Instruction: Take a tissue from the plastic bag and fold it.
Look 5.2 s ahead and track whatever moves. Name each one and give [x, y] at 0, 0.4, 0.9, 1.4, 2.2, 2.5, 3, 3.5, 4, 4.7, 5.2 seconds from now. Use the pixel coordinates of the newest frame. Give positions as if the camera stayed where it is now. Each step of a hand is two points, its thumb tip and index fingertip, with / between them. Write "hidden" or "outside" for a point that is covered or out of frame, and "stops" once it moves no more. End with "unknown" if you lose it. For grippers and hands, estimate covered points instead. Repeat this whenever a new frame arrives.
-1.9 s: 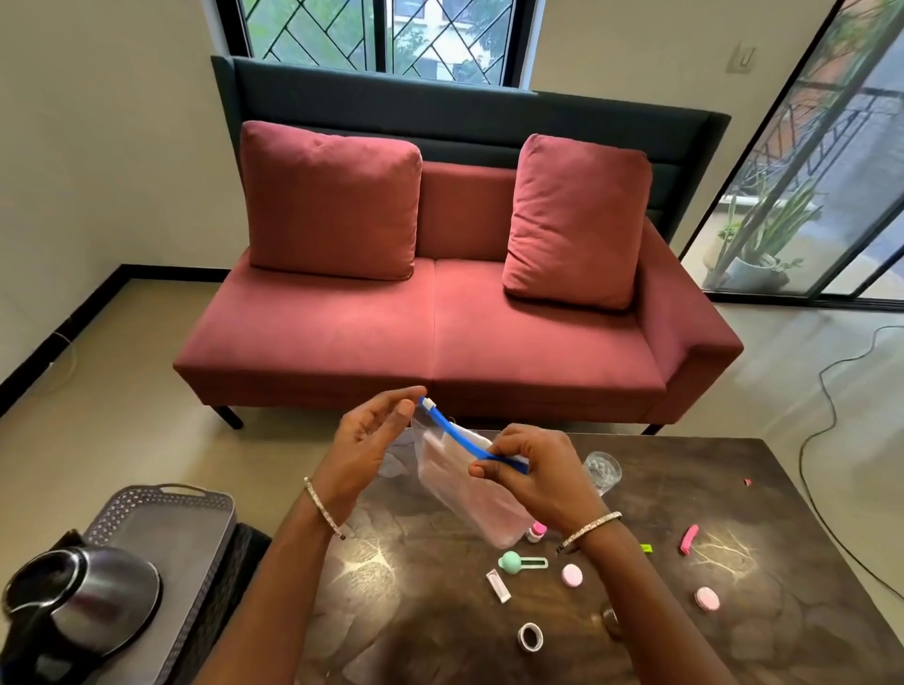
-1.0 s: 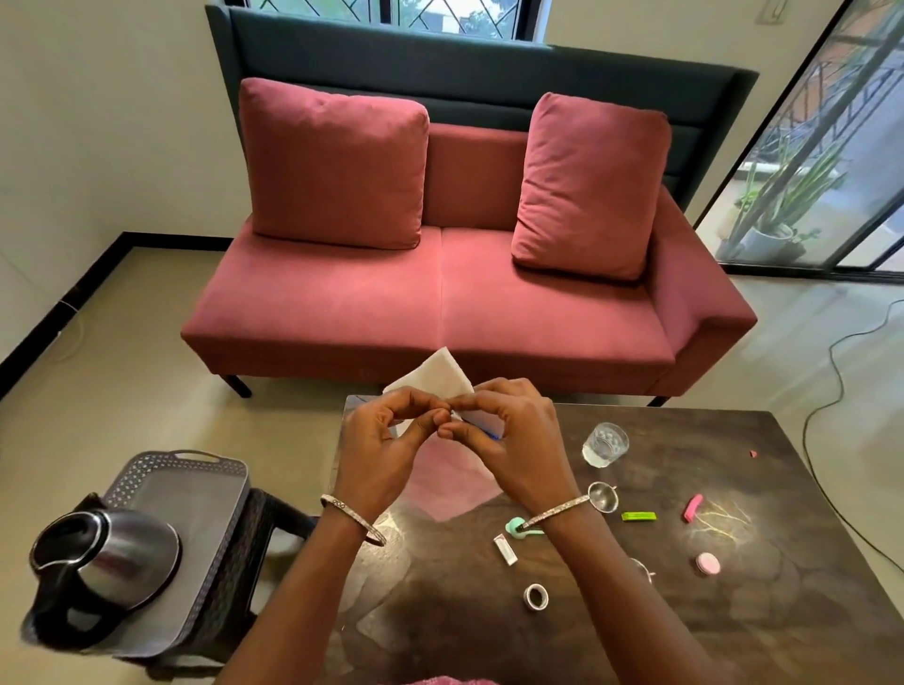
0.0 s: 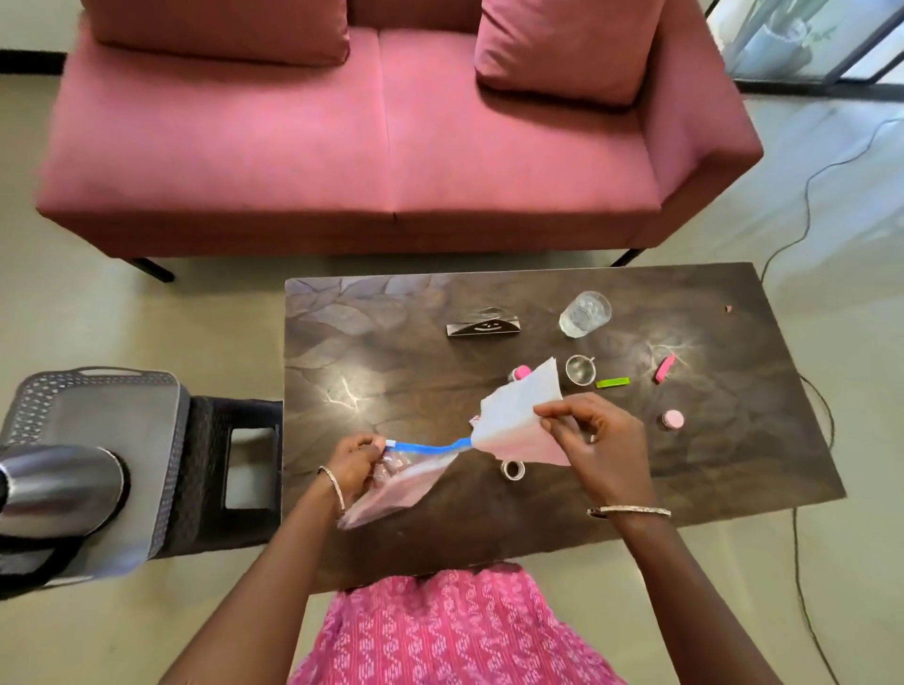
clear zip bag of tissues with blue seal: [401, 480] [388, 467] stops
white tissue: [523, 417] [546, 391] [586, 379] [600, 379] [564, 355] [559, 365] [573, 364] [572, 358] [537, 329] [500, 320] [490, 323]
left hand: [382, 445]/[390, 449] [358, 408]/[361, 406] [503, 359]/[509, 371] [540, 365]/[529, 362] [486, 311]/[494, 308] [477, 321]/[477, 301] [495, 336]/[500, 315] [505, 343]/[501, 326] [476, 316]/[479, 320] [456, 315]/[455, 314] [453, 333]/[453, 328]
right hand: [548, 423]/[541, 411] [570, 395]/[566, 385] [588, 374]/[604, 355] [642, 368]/[645, 328] [635, 371]/[634, 348] [643, 369]/[635, 350] [649, 353]/[648, 339] [634, 343]/[631, 328] [582, 315]/[581, 318] [536, 313]/[537, 310] [522, 323]/[523, 321]

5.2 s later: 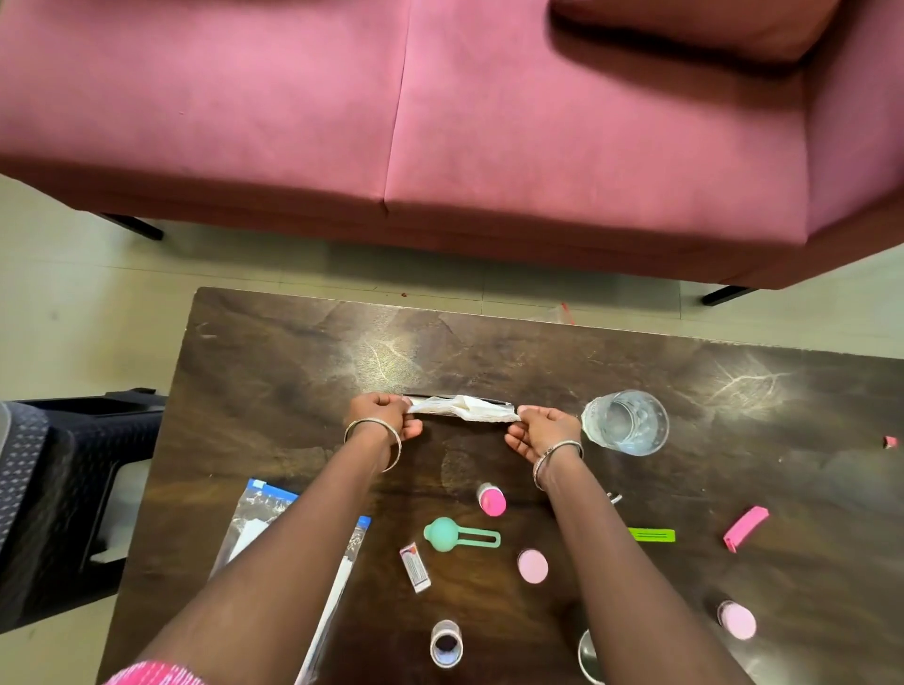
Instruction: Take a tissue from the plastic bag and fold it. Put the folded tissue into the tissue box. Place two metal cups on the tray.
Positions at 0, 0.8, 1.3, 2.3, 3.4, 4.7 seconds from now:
small steel cup: [589, 657] [589, 657] [589, 657] [589, 657] [507, 654] outside
small steel cup: [588, 522] [588, 522] [588, 522] [588, 522] [590, 517] outside
left hand: [406, 410]/[407, 404] [386, 408]/[395, 394] [378, 463]/[388, 450] outside outside/[483, 630] outside
right hand: [520, 411]/[519, 412] [514, 402]/[516, 409] [530, 453]/[531, 449] outside [583, 516]/[617, 517] outside

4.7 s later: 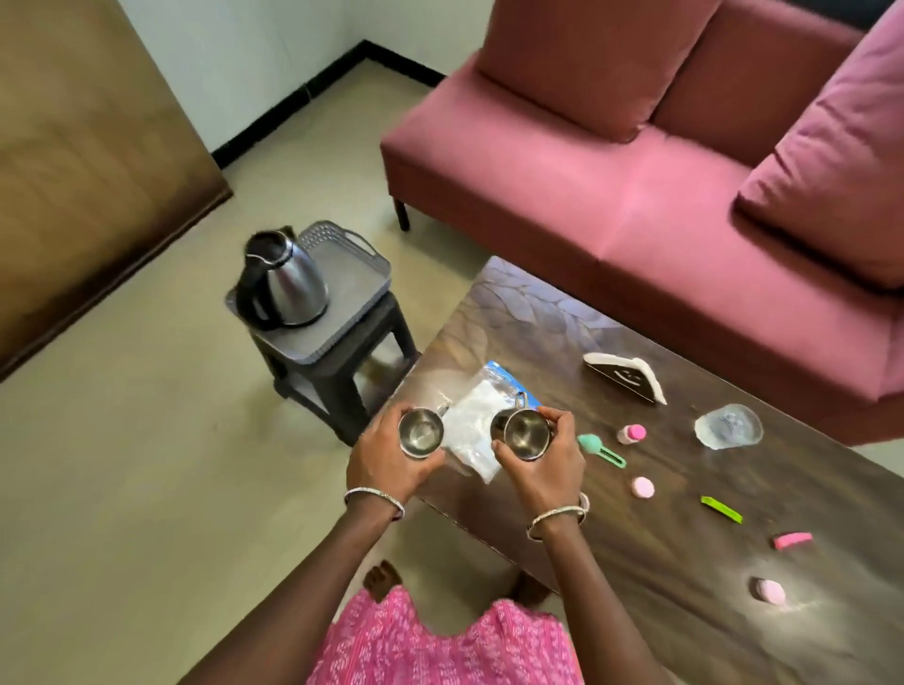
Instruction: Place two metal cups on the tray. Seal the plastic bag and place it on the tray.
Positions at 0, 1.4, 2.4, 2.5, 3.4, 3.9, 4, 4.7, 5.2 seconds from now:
small steel cup: [421, 432] [292, 174] [322, 242] stops
small steel cup: [524, 434] [334, 221] [342, 257] stops
left hand: [449, 451]/[417, 412] [303, 184]/[284, 165] [327, 250]/[315, 229] [326, 251]/[313, 230] [278, 208]/[278, 210] [282, 233]/[285, 233] [291, 252]/[294, 252] [446, 394]/[449, 396] [481, 372]/[483, 373]
right hand: [494, 446]/[535, 417] [310, 219]/[345, 214] [323, 255]/[356, 254] [321, 255]/[356, 255] [339, 253]/[350, 257] [345, 270]/[345, 280] [353, 284]/[352, 295] [521, 450]/[513, 460] [561, 431]/[558, 432]

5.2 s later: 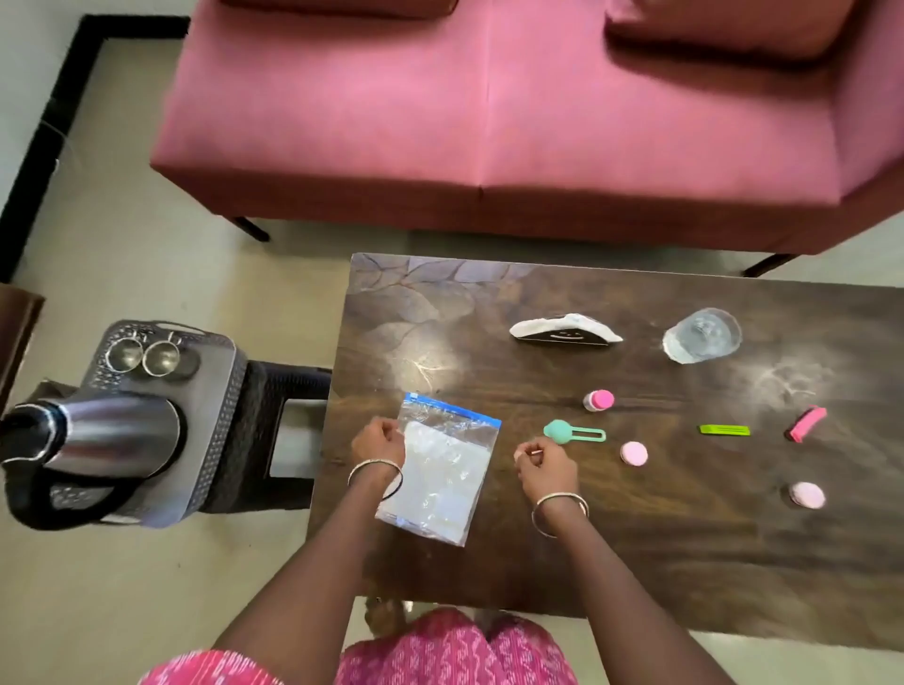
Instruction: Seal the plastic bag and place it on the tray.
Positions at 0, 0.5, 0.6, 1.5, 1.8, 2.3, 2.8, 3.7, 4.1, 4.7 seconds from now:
clear zip bag of tissues with blue seal: [441, 470] [438, 472] [439, 470] [406, 438] [351, 535] [206, 576] outside outside [51, 448] [93, 366]
left hand: [394, 434]/[399, 431] [412, 394]/[410, 399] [416, 395]/[414, 398] [388, 435]/[385, 435] [286, 481]/[290, 483] [1, 542]/outside outside outside outside [8, 344]/[14, 335]
right hand: [517, 456]/[515, 457] [488, 428]/[495, 416] [494, 426]/[498, 418] [399, 445]/[399, 433] [323, 498]/[333, 482] [334, 597]/[336, 590] outside outside [34, 434]/[36, 418] [95, 353]/[95, 354]

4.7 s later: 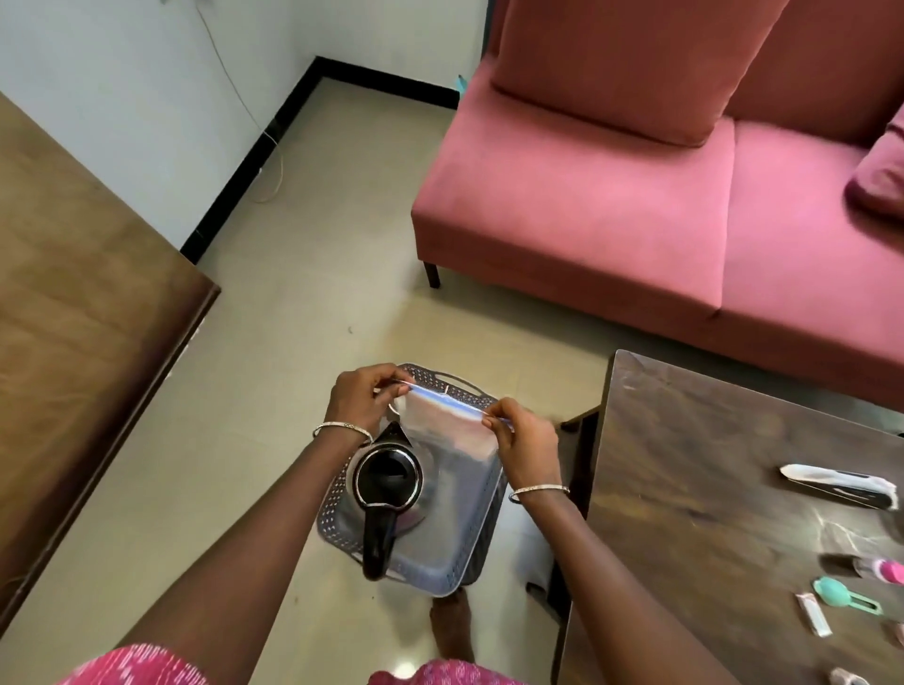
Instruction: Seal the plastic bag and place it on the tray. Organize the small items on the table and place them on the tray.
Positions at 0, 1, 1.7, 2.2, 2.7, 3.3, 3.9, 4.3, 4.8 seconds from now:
clear zip bag of tissues with blue seal: [449, 422] [424, 412] [418, 405] stops
left hand: [405, 390]/[411, 383] [349, 398]/[362, 377] [487, 519]/[495, 510] outside outside outside outside outside outside
right hand: [491, 421]/[490, 422] [448, 425]/[464, 401] [601, 548]/[588, 541] outside outside outside outside outside outside

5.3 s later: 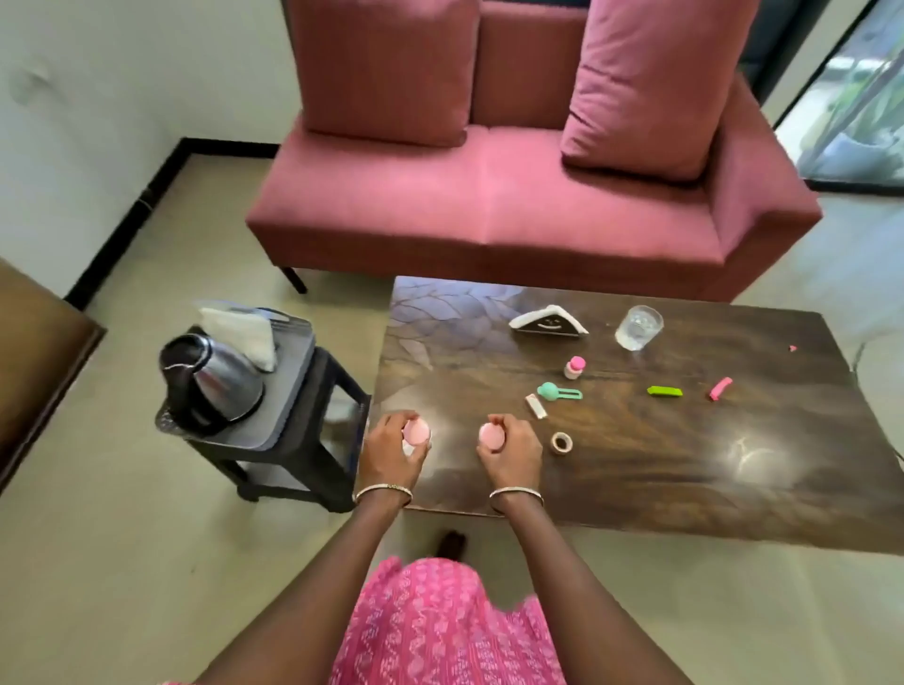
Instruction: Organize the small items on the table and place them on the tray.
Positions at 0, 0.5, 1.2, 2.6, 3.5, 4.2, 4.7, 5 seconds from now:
small jar with pale pink lid: [415, 432] [265, 380] [286, 330] hidden [287, 342] [287, 342] [287, 342] hidden
small jar with pale pink lid: [492, 436] [345, 387] [301, 327] [298, 341] [302, 343] [302, 343] [302, 343] hidden
left hand: [429, 445]/[420, 421] [277, 389]/[266, 369] [282, 328]/[287, 322] [280, 336]/[287, 328] [304, 361]/[308, 358] [480, 413]/[487, 410] [568, 416]/[573, 415] [626, 391]/[628, 391]
right hand: [484, 445]/[489, 424] [339, 394]/[345, 377] [296, 331]/[302, 322] [307, 341]/[305, 336] [359, 370]/[358, 369] [554, 421]/[550, 420] [665, 447]/[660, 444] [713, 431]/[708, 425]

